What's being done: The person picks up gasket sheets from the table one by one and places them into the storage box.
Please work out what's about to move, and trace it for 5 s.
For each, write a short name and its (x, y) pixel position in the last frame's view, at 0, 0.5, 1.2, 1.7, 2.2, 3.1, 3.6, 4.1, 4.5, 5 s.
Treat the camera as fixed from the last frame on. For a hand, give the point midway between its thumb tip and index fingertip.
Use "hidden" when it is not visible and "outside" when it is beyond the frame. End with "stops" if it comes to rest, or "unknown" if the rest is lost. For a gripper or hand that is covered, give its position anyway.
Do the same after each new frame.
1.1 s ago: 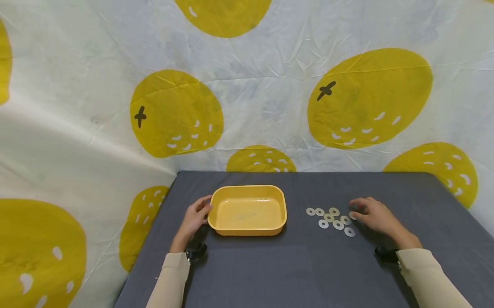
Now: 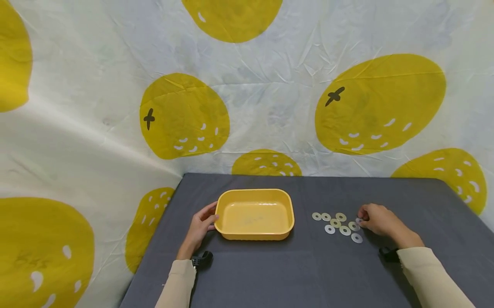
metal ring gasket: (360, 221) (360, 221) (359, 216) (342, 201) (315, 197) (277, 191) (251, 197) (236, 202) (234, 205) (232, 205)
right hand: (367, 222) (367, 222) (362, 219) (345, 204) (319, 199) (279, 194) (254, 200) (239, 206) (236, 208) (235, 208)

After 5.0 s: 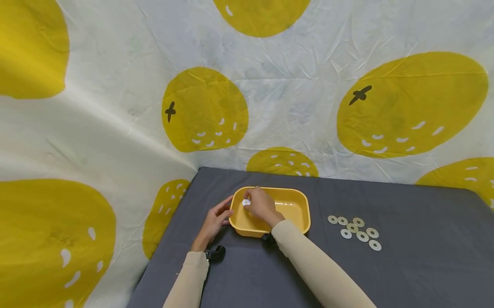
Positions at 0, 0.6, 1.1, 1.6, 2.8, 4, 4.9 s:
metal ring gasket: (372, 233) (372, 233) (372, 233) (372, 233) (372, 232) (376, 231) (363, 216)
right hand: (249, 205) (250, 205) (252, 203) (302, 201) (378, 234) (377, 233) (366, 221)

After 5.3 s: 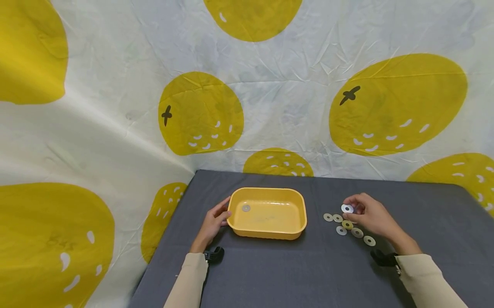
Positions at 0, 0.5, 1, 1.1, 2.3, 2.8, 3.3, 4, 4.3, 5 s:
metal ring gasket: (347, 209) (340, 204) (319, 199) (314, 199) (268, 201) (258, 204) (255, 204) (256, 205) (255, 208) (256, 210)
right hand: (350, 212) (342, 206) (322, 202) (316, 201) (270, 204) (260, 208) (257, 207) (258, 208) (258, 208) (271, 207)

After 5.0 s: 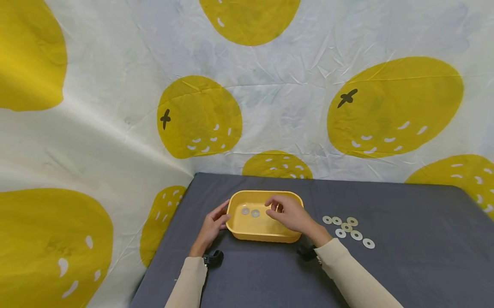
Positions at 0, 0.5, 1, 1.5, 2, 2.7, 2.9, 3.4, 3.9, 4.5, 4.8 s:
metal ring gasket: (369, 244) (369, 244) (369, 244) (369, 243) (369, 242) (367, 234) (362, 229) (345, 222) (330, 217) (318, 212) (310, 208)
right hand: (271, 211) (339, 216) (370, 235) (373, 243) (374, 244) (366, 235) (362, 229) (345, 223) (331, 220) (319, 214) (312, 210)

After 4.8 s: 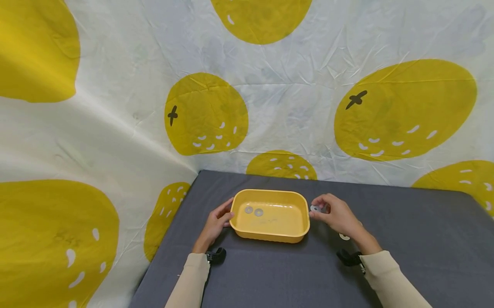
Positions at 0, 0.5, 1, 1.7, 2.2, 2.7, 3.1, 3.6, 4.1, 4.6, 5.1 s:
metal ring gasket: (316, 209) (302, 205) (286, 203) (273, 204) (268, 205) (268, 207) (269, 207) (268, 211) stops
right hand: (317, 211) (302, 207) (287, 206) (274, 207) (268, 209) (268, 210) (268, 210) (270, 210) (281, 199) (338, 204) (363, 221)

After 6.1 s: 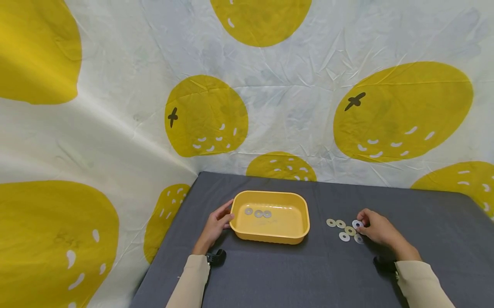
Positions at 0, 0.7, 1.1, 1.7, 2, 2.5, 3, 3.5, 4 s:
metal ring gasket: (357, 224) (358, 222) (354, 216) (346, 213) (340, 210) (331, 207) (329, 206) (318, 203) (300, 203)
right hand: (364, 226) (362, 223) (357, 218) (348, 216) (343, 214) (335, 209) (332, 207) (322, 205) (303, 206)

